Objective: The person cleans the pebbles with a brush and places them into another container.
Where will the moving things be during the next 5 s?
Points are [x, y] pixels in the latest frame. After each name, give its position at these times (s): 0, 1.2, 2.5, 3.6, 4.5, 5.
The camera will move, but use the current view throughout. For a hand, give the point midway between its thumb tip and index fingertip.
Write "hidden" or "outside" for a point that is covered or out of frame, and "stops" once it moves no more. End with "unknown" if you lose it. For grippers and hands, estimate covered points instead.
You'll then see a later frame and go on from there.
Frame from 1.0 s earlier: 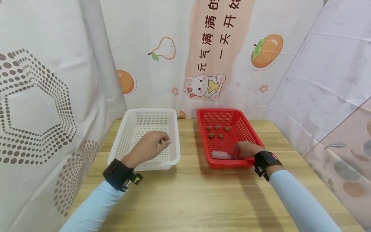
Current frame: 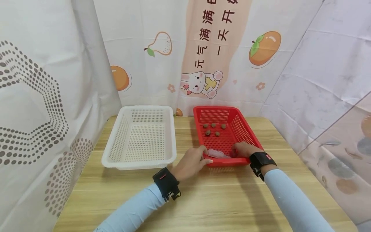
pink cleaning brush: [219, 154] [219, 154] [242, 131] [252, 125] [257, 123] [255, 124]
left hand: [213, 160] [212, 161] [213, 132] [216, 126] [218, 129] [217, 132]
right hand: [237, 158] [238, 155] [252, 143] [258, 138] [261, 138] [261, 138]

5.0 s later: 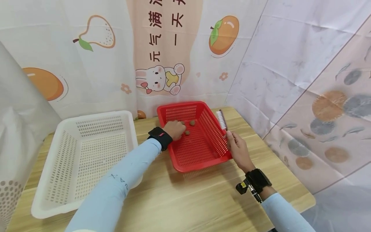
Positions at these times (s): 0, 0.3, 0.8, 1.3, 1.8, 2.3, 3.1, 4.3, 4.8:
pink cleaning brush: [223, 122] [222, 123] [220, 123] [220, 123] [221, 123] [222, 122] [215, 124] [196, 135] [197, 136]
left hand: [185, 133] [186, 135] [185, 138] [185, 143] [195, 136] [198, 132] [194, 135] stops
right hand: [230, 136] [230, 137] [230, 137] [230, 137] [230, 136] [230, 136] [223, 138] [203, 147] [204, 149]

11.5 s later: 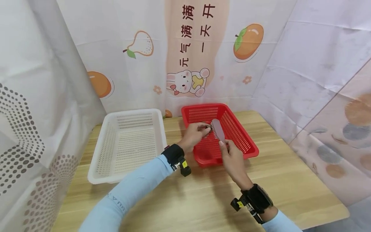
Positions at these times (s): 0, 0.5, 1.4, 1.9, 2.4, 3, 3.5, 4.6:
small dark pebble: [210, 128] [207, 128] [207, 133] [206, 132] [205, 133] [206, 133] [209, 136] [205, 134]

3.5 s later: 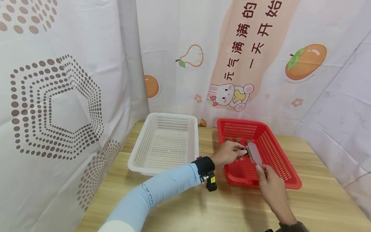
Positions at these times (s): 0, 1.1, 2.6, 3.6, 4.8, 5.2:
small dark pebble: [246, 152] [243, 149] [243, 150] [244, 151] [235, 137] [213, 128]
left hand: [250, 151] [248, 150] [249, 150] [249, 150] [239, 136] [217, 129]

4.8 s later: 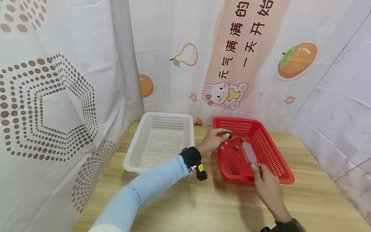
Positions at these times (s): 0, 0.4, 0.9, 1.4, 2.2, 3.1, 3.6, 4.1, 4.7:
pink cleaning brush: [250, 154] [252, 156] [255, 156] [255, 156] [255, 157] [254, 156] [254, 157] [254, 158] [264, 155]
small dark pebble: [230, 135] [208, 127] [171, 125] [162, 130] [159, 132] hidden hidden hidden [157, 136]
left hand: [234, 134] [213, 127] [175, 127] [164, 133] [161, 133] [160, 135] [160, 135] [161, 136] [216, 125]
right hand: [258, 166] [261, 167] [265, 168] [265, 168] [264, 168] [263, 168] [263, 169] [264, 169] [272, 167]

